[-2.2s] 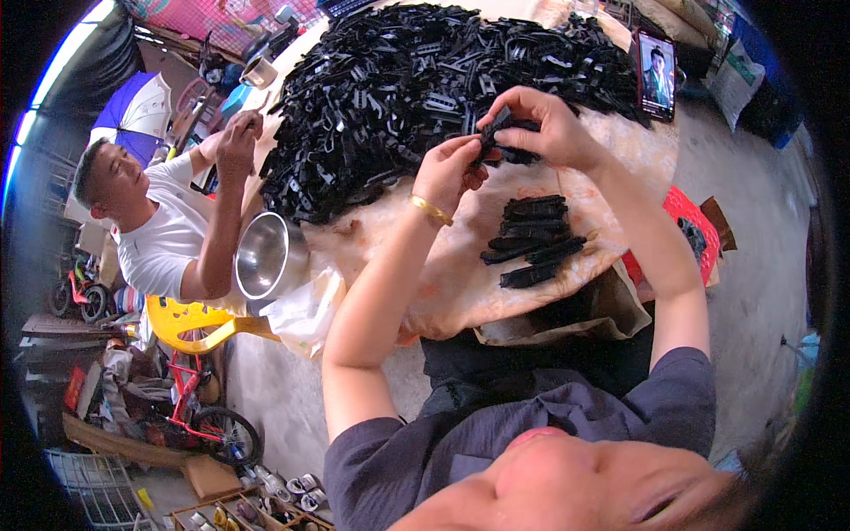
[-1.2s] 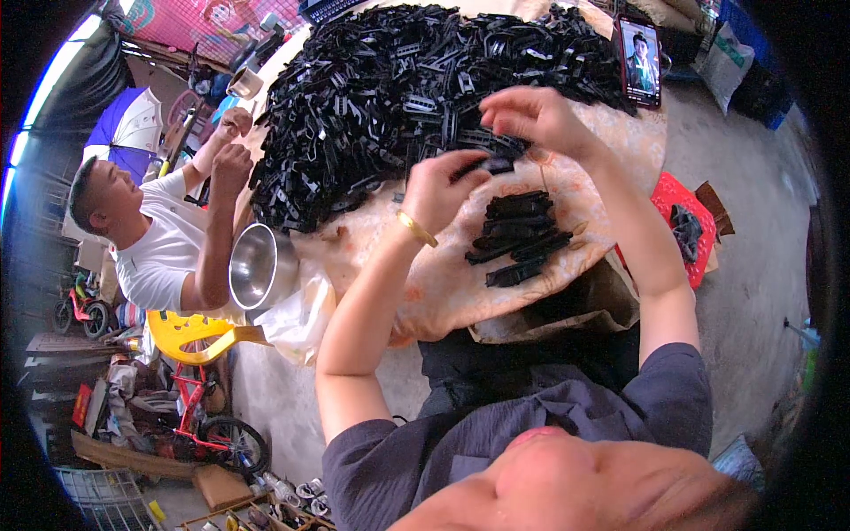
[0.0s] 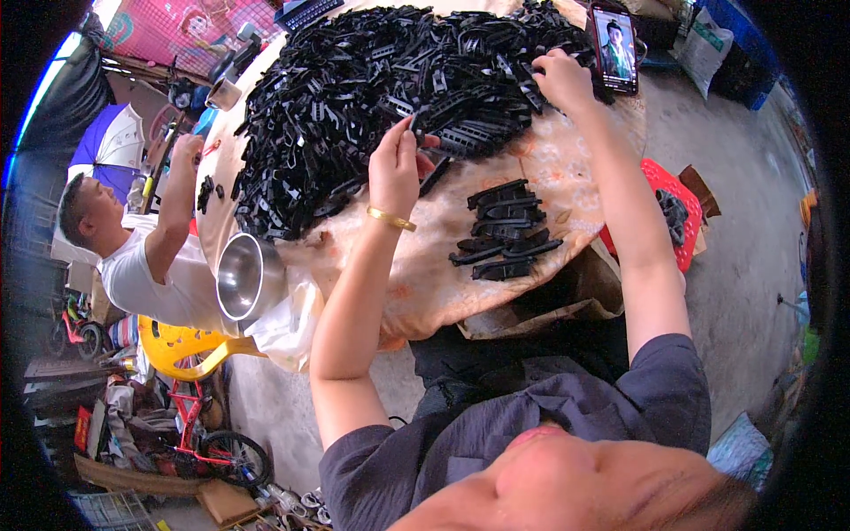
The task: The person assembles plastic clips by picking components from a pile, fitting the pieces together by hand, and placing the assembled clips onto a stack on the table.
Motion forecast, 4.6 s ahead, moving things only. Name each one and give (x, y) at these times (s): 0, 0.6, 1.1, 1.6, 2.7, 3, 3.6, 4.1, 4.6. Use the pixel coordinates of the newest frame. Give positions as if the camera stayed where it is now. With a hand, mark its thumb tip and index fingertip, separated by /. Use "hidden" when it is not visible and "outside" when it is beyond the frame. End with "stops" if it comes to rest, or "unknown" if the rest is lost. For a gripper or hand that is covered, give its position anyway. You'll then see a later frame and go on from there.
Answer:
black plastic clip: (416, 129) (411, 137) (428, 134) (438, 146) (451, 138) (474, 155) (483, 175) stops
black plastic clip: hidden hidden hidden hidden hidden hidden (438, 161) (442, 179) (447, 142)
left hand: (408, 131)/(416, 118) (426, 149)/(434, 127) (428, 145)/(426, 125) (442, 154)/(437, 138) (452, 149)/(445, 128) (473, 170)/(471, 144) (429, 170)/(424, 163) (429, 143)/(449, 149) (431, 140)/(457, 154)
right hand: (534, 74)/(538, 66) (538, 64)/(547, 60) (464, 130)/(466, 132) (454, 138)/(434, 119) (465, 155)/(454, 133) (486, 105)/(483, 100) (527, 86)/(526, 71) (444, 163)/(438, 146) (453, 155)/(438, 132)

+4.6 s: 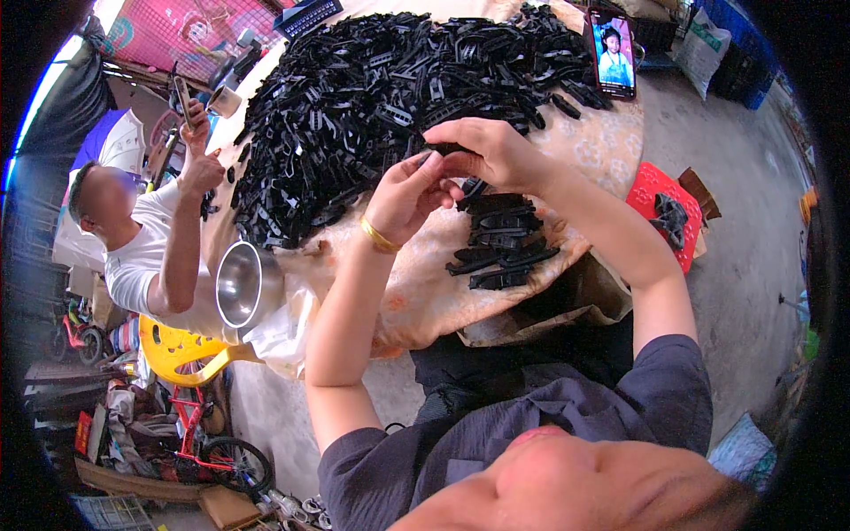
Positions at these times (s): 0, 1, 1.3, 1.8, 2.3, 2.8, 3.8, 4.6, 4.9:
black plastic clip: (444, 150) (434, 153) (434, 152) (442, 155) (490, 204) (490, 204) hidden hidden hidden
black plastic clip: hidden hidden hidden hidden hidden (425, 140) (451, 148) (495, 187) (495, 187)
left hand: (427, 148)/(454, 162) (446, 159)/(443, 141) (441, 157)/(442, 143) (450, 164)/(448, 147) (468, 186)/(470, 170) (417, 142)/(417, 129) (443, 158)/(443, 142) (450, 169)/(431, 141) (428, 164)/(412, 140)
right hand: (449, 164)/(433, 141) (454, 146)/(440, 128) (454, 159)/(447, 138) (461, 167)/(450, 140) (555, 97)/(565, 94) (498, 85)/(497, 83) (456, 163)/(437, 126) (522, 105)/(526, 90) (494, 102)/(484, 73)

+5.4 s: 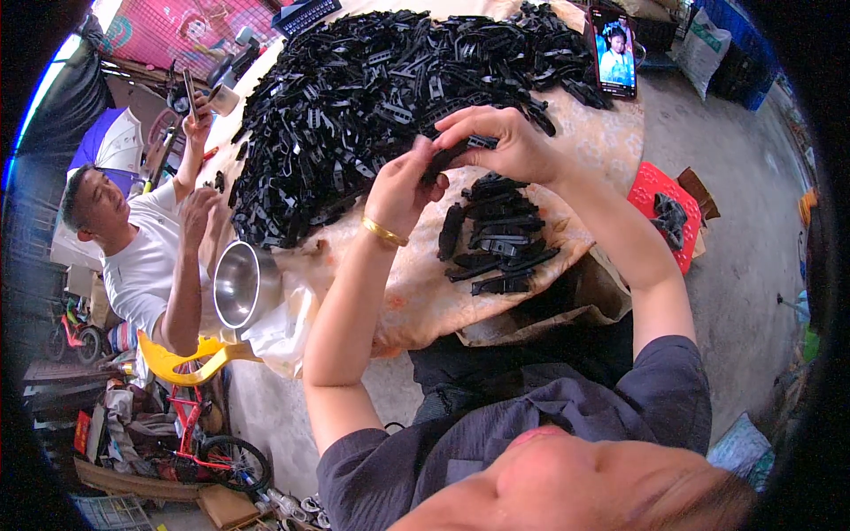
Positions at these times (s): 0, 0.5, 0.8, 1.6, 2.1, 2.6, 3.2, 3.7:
black plastic clip: (446, 155) (445, 154) (447, 155) (504, 203) hidden hidden hidden hidden
black plastic clip: hidden hidden hidden (423, 163) (436, 151) (452, 145) (488, 176) hidden
left hand: (420, 139)/(442, 146) (451, 169)/(446, 147) (451, 169)/(446, 144) (412, 170)/(411, 155) (431, 144)/(435, 133) (443, 148)/(438, 130) (473, 183)/(476, 175) (447, 168)/(460, 141)
right hand: (459, 165)/(446, 146) (463, 165)/(445, 139) (466, 161)/(450, 145) (516, 80)/(504, 68) (451, 153)/(441, 141) (455, 165)/(446, 129) (496, 85)/(491, 86) (517, 129)/(515, 115)

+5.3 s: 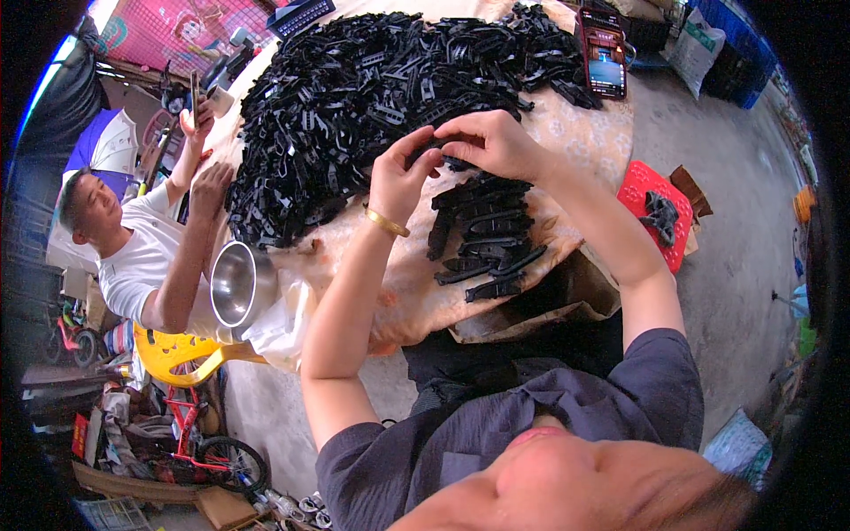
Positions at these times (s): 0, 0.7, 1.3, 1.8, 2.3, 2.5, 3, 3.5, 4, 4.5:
black plastic clip: (442, 143) (497, 184) hidden hidden hidden hidden hidden hidden hidden hidden
black plastic clip: hidden hidden (444, 148) (438, 138) (437, 143) (438, 145) (458, 142) (496, 180) hidden hidden
black plastic clip: hidden hidden hidden hidden hidden hidden hidden hidden (476, 144) (435, 121)
left hand: (436, 150)/(432, 128) (480, 189)/(488, 171) (440, 161)/(439, 137) (439, 148)/(440, 133) (442, 151)/(433, 131) (436, 154)/(428, 130) (447, 156)/(446, 132) (464, 158)/(468, 151) (480, 164)/(465, 151) (464, 139)/(427, 105)
right hand: (448, 149)/(441, 132) (505, 84)/(505, 84) (504, 101)/(503, 86) (452, 143)/(438, 129) (454, 151)/(444, 135) (453, 159)/(442, 138) (464, 158)/(454, 139) (505, 108)/(497, 93) (507, 95)/(501, 79) (456, 135)/(445, 125)

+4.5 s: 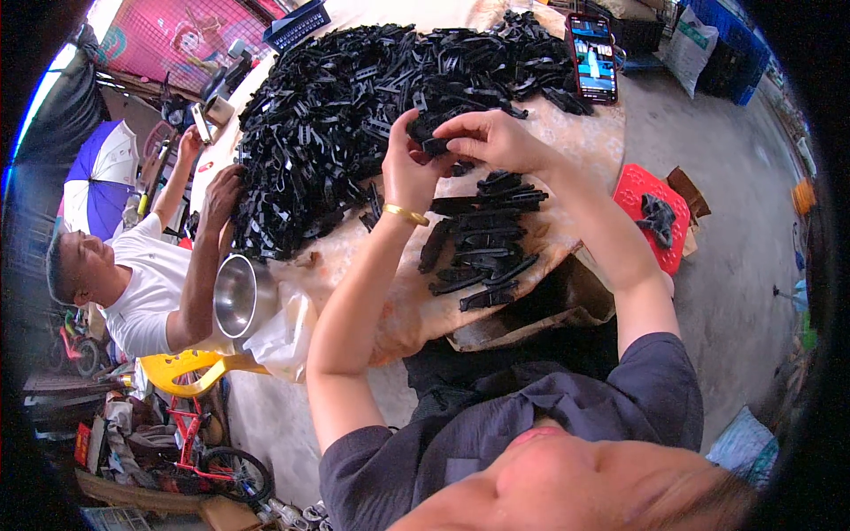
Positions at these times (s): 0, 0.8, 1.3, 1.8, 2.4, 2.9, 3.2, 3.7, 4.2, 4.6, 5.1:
black plastic clip: (428, 134) (451, 134) (470, 155) (505, 174) hidden hidden hidden hidden hidden hidden hidden
black plastic clip: hidden hidden hidden (450, 168) (437, 145) (434, 142) (437, 141) (450, 136) (503, 180) hidden hidden
left hand: (457, 151)/(419, 118) (442, 145)/(436, 127) (459, 167)/(458, 150) (440, 173)/(440, 161) (438, 149)/(429, 142) (435, 154)/(435, 132) (442, 139)/(431, 136) (452, 148)/(437, 136) (447, 157)/(451, 138) (445, 149)/(437, 133) (439, 145)/(439, 133)
right hand: (448, 147)/(437, 138) (451, 146)/(443, 113) (484, 89)/(478, 82) (542, 104)/(541, 94) (453, 161)/(436, 141) (451, 152)/(436, 131) (450, 154)/(436, 128) (460, 145)/(448, 131) (480, 149)/(475, 126) (470, 130)/(456, 110) (461, 151)/(447, 130)

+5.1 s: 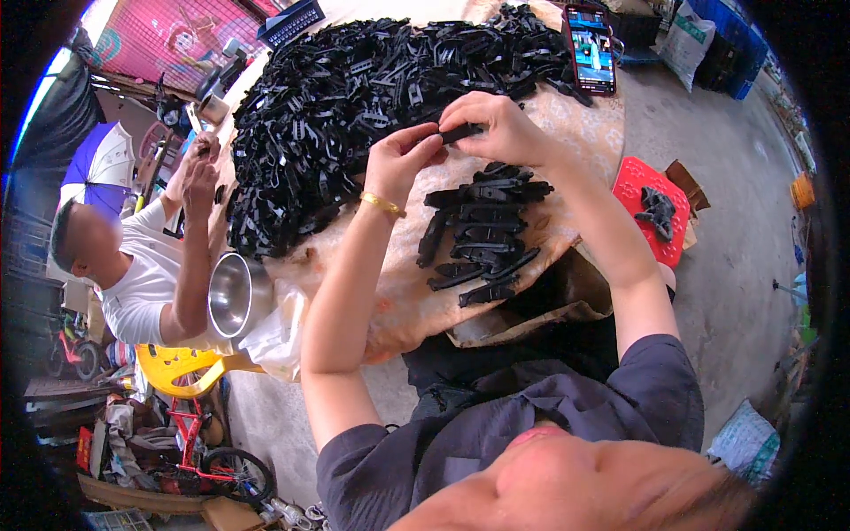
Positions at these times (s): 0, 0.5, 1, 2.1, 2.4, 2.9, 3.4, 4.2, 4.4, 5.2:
black plastic clip: (457, 133) (449, 128) (506, 161) hidden hidden hidden hidden hidden hidden hidden
black plastic clip: hidden hidden hidden (439, 127) (444, 140) (435, 132) (457, 149) (499, 164) (499, 164) hidden
black plastic clip: hidden hidden hidden hidden hidden hidden hidden (428, 162) (414, 136) (444, 121)
small black clip component: hidden hidden hidden hidden hidden hidden hidden (494, 83) (482, 90) (460, 116)
left hand: (436, 138)/(435, 126) (444, 140)/(441, 122) (426, 143)/(426, 132) (426, 135)/(425, 123) (424, 141)/(435, 131) (439, 141)/(430, 118) (453, 159)/(452, 128) (426, 169)/(417, 150) (422, 150)/(407, 123) (435, 133)/(428, 114)
right hand: (458, 143)/(444, 122) (465, 128)/(452, 116) (524, 93)/(514, 87) (462, 115)/(445, 109) (461, 131)/(443, 129) (450, 140)/(444, 122) (468, 93)/(462, 86) (490, 94)/(485, 72) (472, 94)/(477, 88) (450, 129)/(446, 106)

